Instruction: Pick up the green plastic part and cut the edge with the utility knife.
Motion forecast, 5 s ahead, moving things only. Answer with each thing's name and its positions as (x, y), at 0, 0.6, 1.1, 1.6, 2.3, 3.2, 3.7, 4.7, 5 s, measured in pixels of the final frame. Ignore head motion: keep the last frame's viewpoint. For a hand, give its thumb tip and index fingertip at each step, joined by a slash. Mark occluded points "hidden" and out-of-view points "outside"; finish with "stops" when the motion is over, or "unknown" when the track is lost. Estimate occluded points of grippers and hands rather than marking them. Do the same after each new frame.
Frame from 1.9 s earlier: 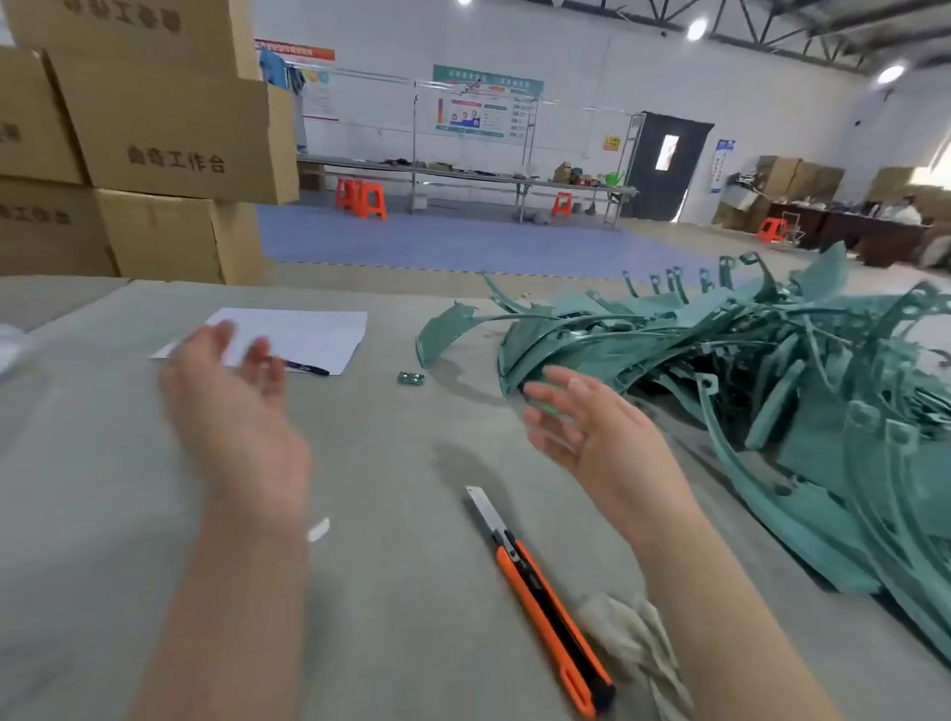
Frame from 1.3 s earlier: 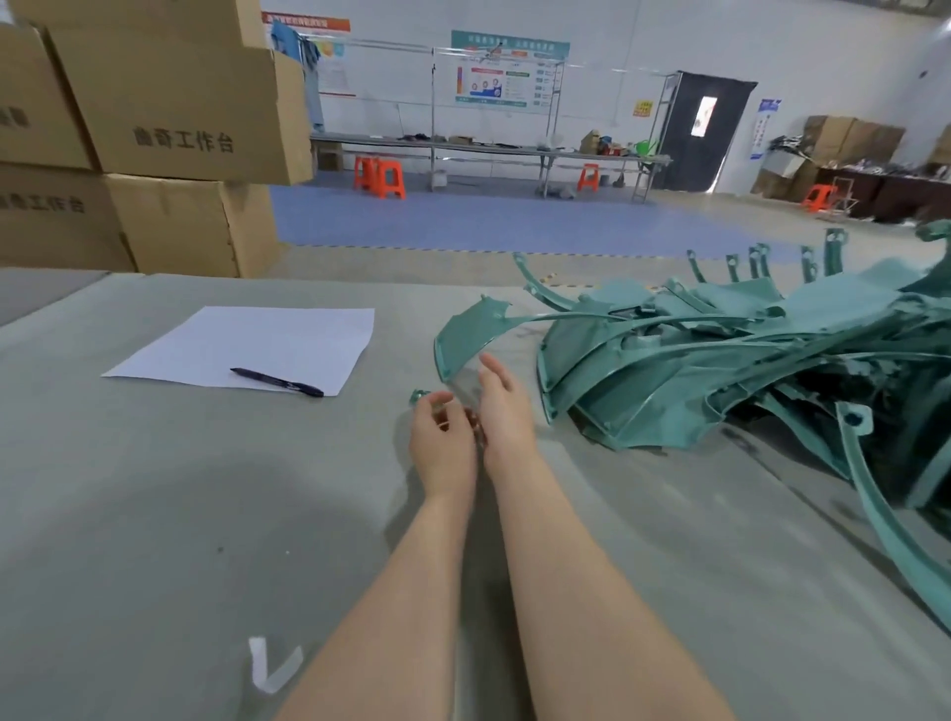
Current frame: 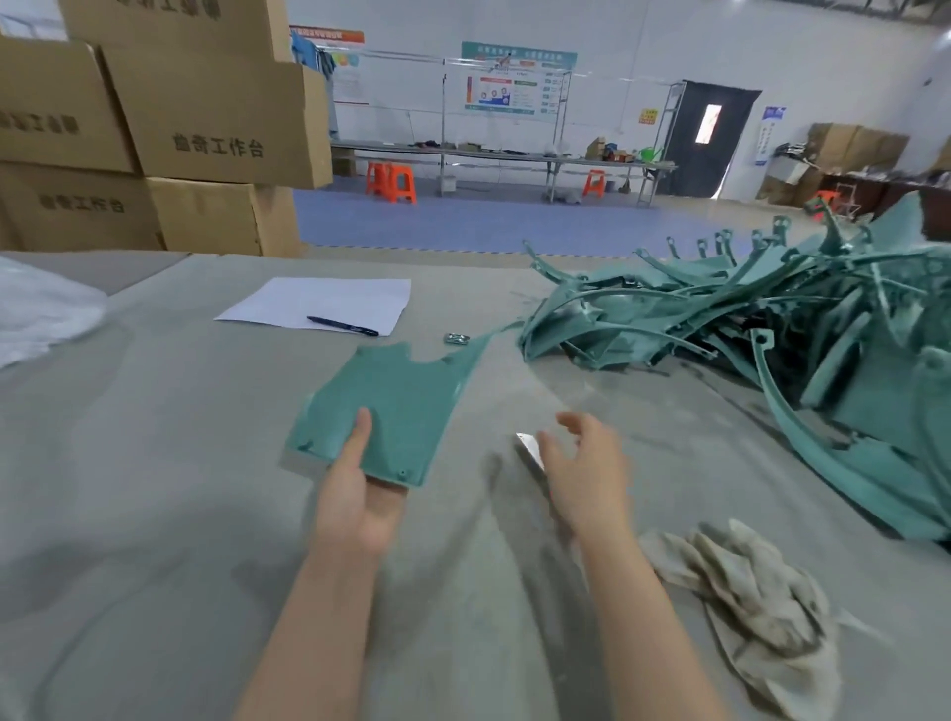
curved green plastic part: (398, 401) (390, 429) (403, 440) (399, 440) (399, 442) (407, 446) (387, 431) (388, 432) (403, 446)
orange and black utility knife: (560, 510) (563, 494) (548, 513) (571, 498) (571, 498) (501, 520) (576, 499) (559, 503) (527, 514)
left hand: (373, 405)/(384, 390) (377, 428)/(381, 422) (384, 435)/(391, 429) (367, 438)/(367, 433) (367, 443)/(366, 434) (381, 444)/(381, 435) (356, 443)/(354, 432) (355, 442)/(350, 426) (371, 447)/(368, 433)
right hand: (540, 432)/(553, 418) (553, 429)/(563, 446) (543, 434)/(546, 453) (587, 424)/(568, 444) (588, 426)/(566, 441) (496, 433)/(478, 451) (594, 417)/(570, 435) (567, 421)/(546, 435) (519, 428)/(501, 448)

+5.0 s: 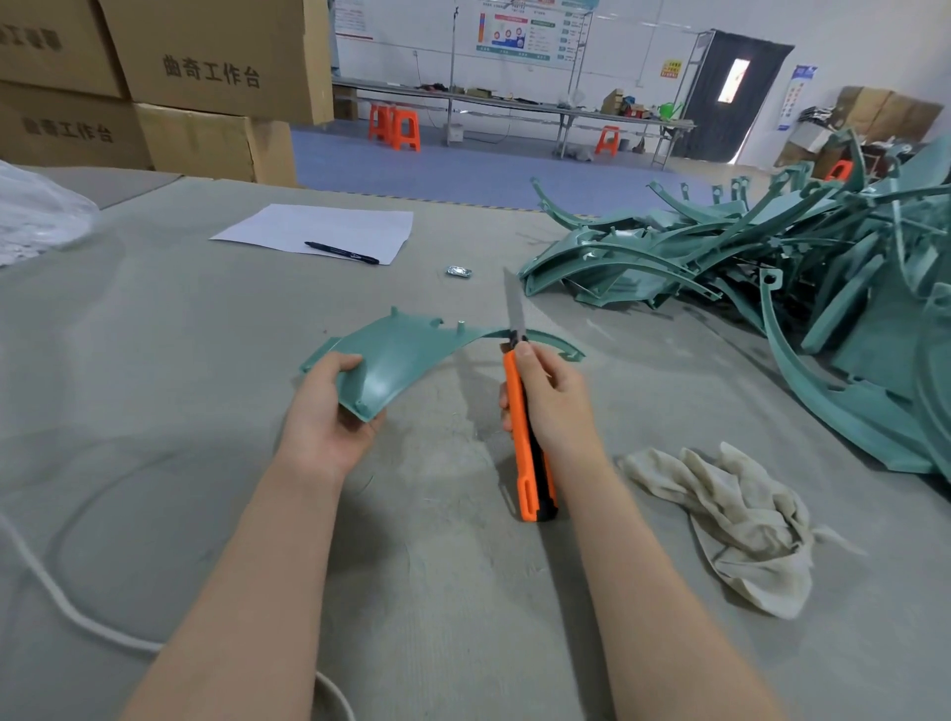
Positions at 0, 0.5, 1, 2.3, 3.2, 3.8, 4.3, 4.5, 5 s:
curved green plastic part: (401, 354) (386, 343) (389, 346) (387, 352) (383, 341) (384, 340) (392, 349) (404, 356) (388, 347)
orange and black utility knife: (525, 406) (501, 404) (570, 407) (475, 418) (563, 403) (563, 403) (548, 402) (522, 409) (515, 408)
right hand: (519, 345)/(500, 363) (493, 341)/(479, 353) (583, 353)/(564, 364) (458, 356)/(442, 369) (576, 344)/(555, 358) (578, 345)/(557, 352) (554, 342)/(534, 357) (517, 345)/(500, 363) (503, 345)/(488, 355)

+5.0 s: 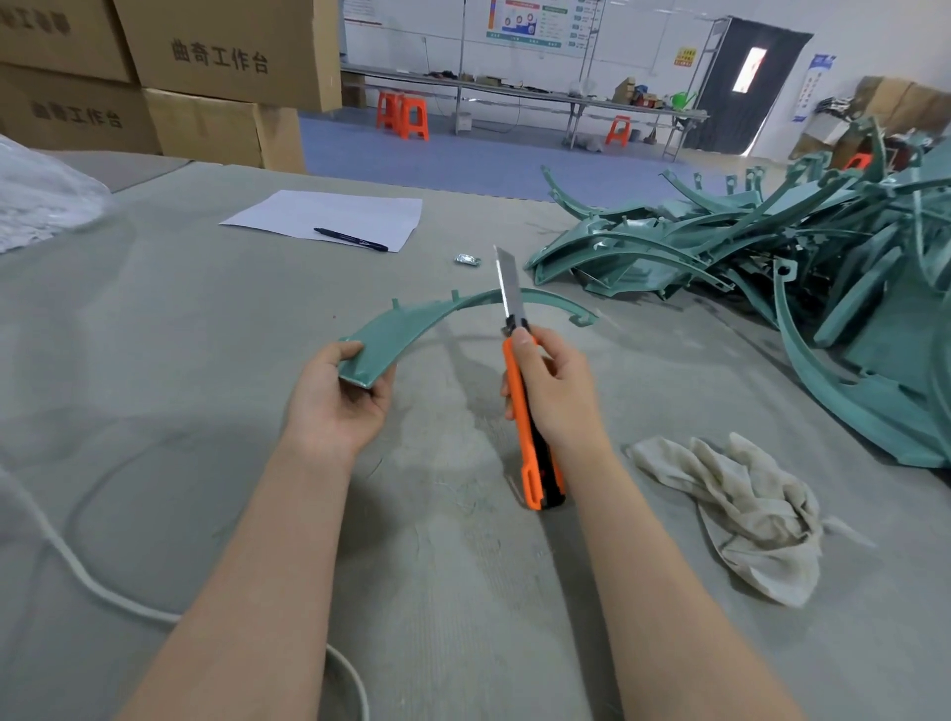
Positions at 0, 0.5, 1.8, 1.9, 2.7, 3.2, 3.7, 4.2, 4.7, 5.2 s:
curved green plastic part: (398, 332) (396, 336) (391, 326) (394, 325) (413, 326) (427, 325) (407, 325) (411, 322) (412, 320) (403, 320)
orange and black utility knife: (525, 394) (489, 402) (471, 378) (466, 392) (487, 378) (589, 343) (511, 374) (527, 366) (610, 344) (578, 394)
left hand: (369, 347)/(374, 339) (370, 351)/(376, 346) (373, 340)/(377, 331) (375, 342)/(377, 331) (395, 340)/(404, 332) (404, 337)/(407, 330) (383, 333)/(387, 328) (389, 331)/(388, 324) (386, 328)/(385, 320) (371, 332)/(372, 322)
right hand: (514, 331)/(499, 341) (471, 342)/(453, 340) (449, 366)/(472, 388) (441, 374)/(474, 401) (455, 360)/(494, 391) (566, 320)/(580, 363) (480, 356)/(510, 388) (500, 343)/(532, 386) (587, 320)/(594, 349) (583, 327)/(555, 353)

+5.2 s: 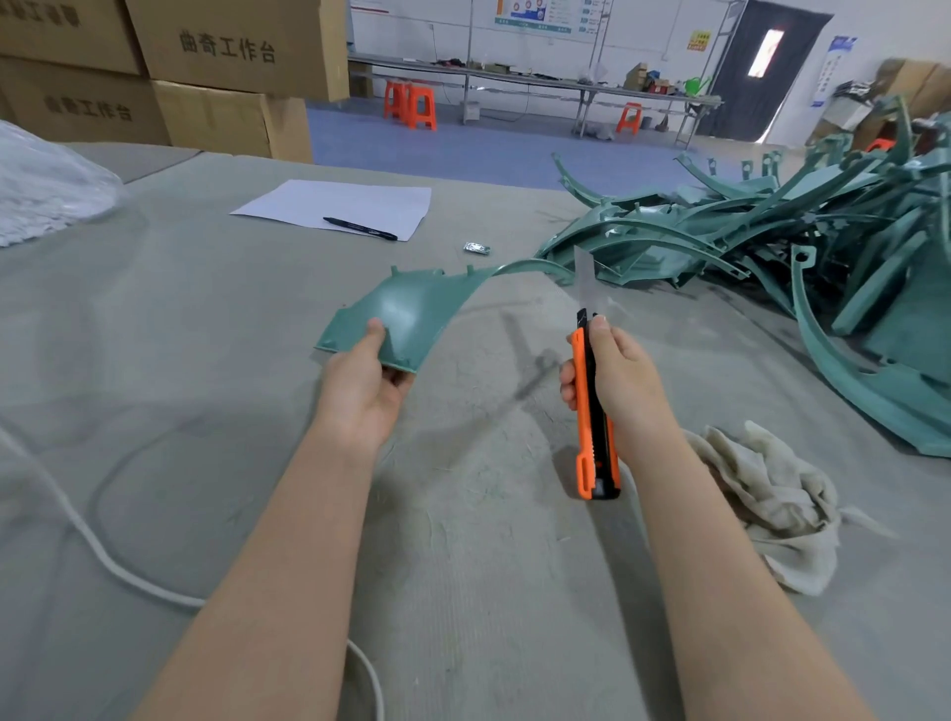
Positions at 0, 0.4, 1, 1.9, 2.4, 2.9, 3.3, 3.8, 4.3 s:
curved green plastic part: (415, 309) (430, 327) (426, 328) (420, 321) (422, 319) (420, 318) (422, 318) (421, 322) (417, 324)
orange and black utility knife: (591, 384) (599, 389) (588, 389) (564, 377) (551, 383) (552, 380) (533, 384) (519, 389) (519, 395)
left hand: (383, 321)/(384, 311) (393, 330)/(402, 325) (399, 322)/(394, 325) (399, 328)/(402, 326) stops
right hand: (596, 315)/(568, 342) (613, 323)/(582, 346) (598, 323)/(572, 349) (556, 313)/(543, 346) (534, 317)/(525, 353) (541, 317)/(534, 351) (515, 323)/(511, 360) (492, 333)/(498, 368) (493, 340)/(499, 380)

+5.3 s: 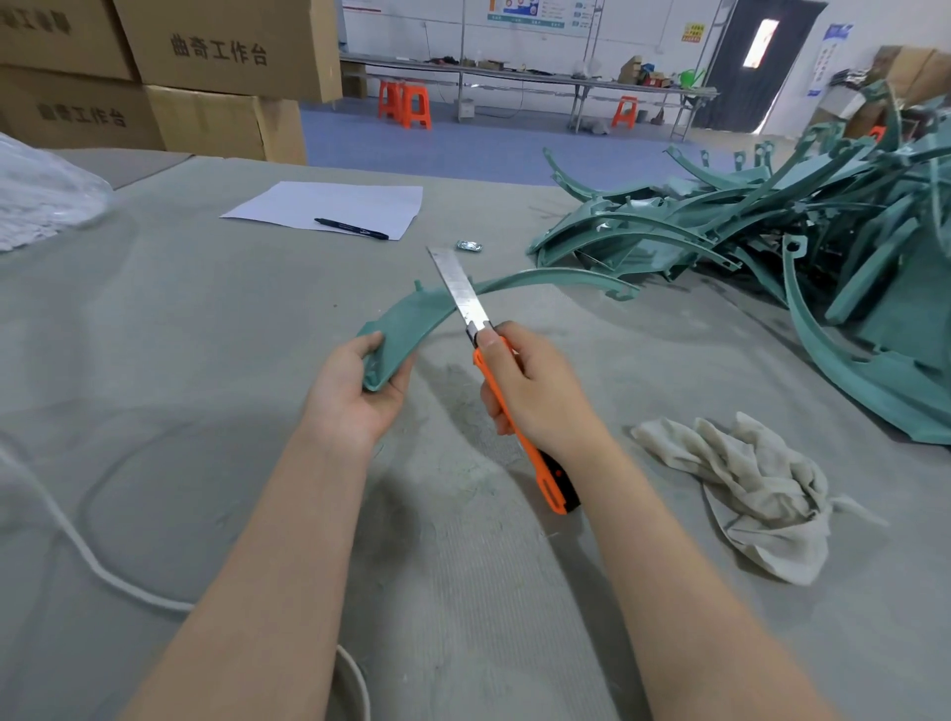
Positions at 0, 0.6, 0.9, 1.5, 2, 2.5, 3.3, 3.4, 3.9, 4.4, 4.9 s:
curved green plastic part: (412, 323) (411, 324) (397, 320) (419, 304) (476, 304) (450, 325) (451, 324) (452, 324) (434, 326) (431, 309) (448, 313)
orange and black utility knife: (507, 389) (509, 393) (514, 389) (551, 349) (582, 343) (591, 370) (552, 360) (552, 361) (530, 375) (554, 354) (561, 354)
left hand: (391, 333)/(394, 324) (388, 333)/(392, 325) (374, 333)/(379, 318) (403, 322)/(402, 305) (367, 273)/(395, 287) (401, 300)/(395, 337) (414, 308)/(420, 343) (414, 308)/(420, 344) (402, 306)/(411, 348) (384, 301)/(394, 346) (401, 305)/(405, 343)
right hand: (483, 331)/(485, 369) (483, 333)/(490, 372) (488, 324)/(480, 358) (521, 314)/(517, 309) (539, 329)/(568, 339) (565, 318)/(557, 343) (539, 303)/(555, 377) (537, 303)/(554, 377) (511, 312)/(533, 387) (548, 290)/(551, 369) (509, 321)/(511, 336)

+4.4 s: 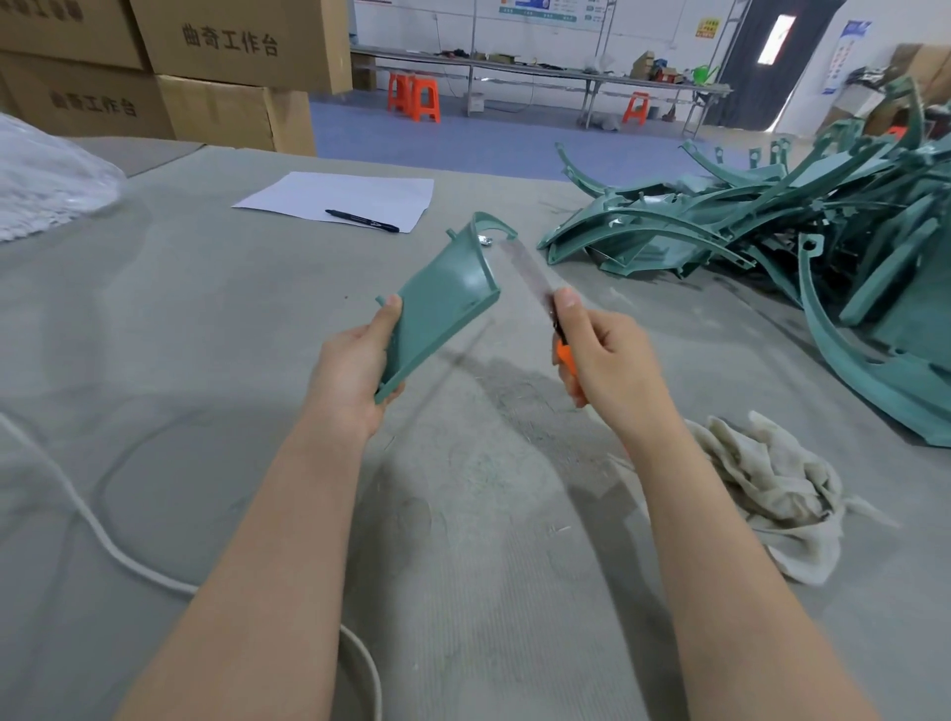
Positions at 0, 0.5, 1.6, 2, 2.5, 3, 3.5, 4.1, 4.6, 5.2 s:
curved green plastic part: (443, 302) (460, 307) (459, 317) (459, 317) (454, 311) (453, 317) (436, 313) (449, 309) (445, 301) (441, 286)
orange and black utility knife: (568, 349) (575, 349) (561, 341) (561, 340) (562, 337) (548, 345) (536, 354) (569, 330) stops
left hand: (396, 294)/(406, 338) (413, 298)/(416, 336) (420, 303)/(416, 343) (421, 304)/(415, 342) (415, 305)/(409, 343) (414, 303)/(410, 344) (405, 305)/(405, 342) (406, 302)/(404, 343) (391, 287)/(390, 336) (380, 275)/(380, 324)
right hand: (563, 285)/(563, 364) (523, 315)/(524, 330) (508, 311)/(510, 260) (507, 310)/(505, 260) (552, 288)/(531, 250) (527, 301)/(506, 270) (515, 308)/(489, 277) (531, 296)/(524, 298) (514, 302)/(517, 314) (518, 298)/(527, 318)

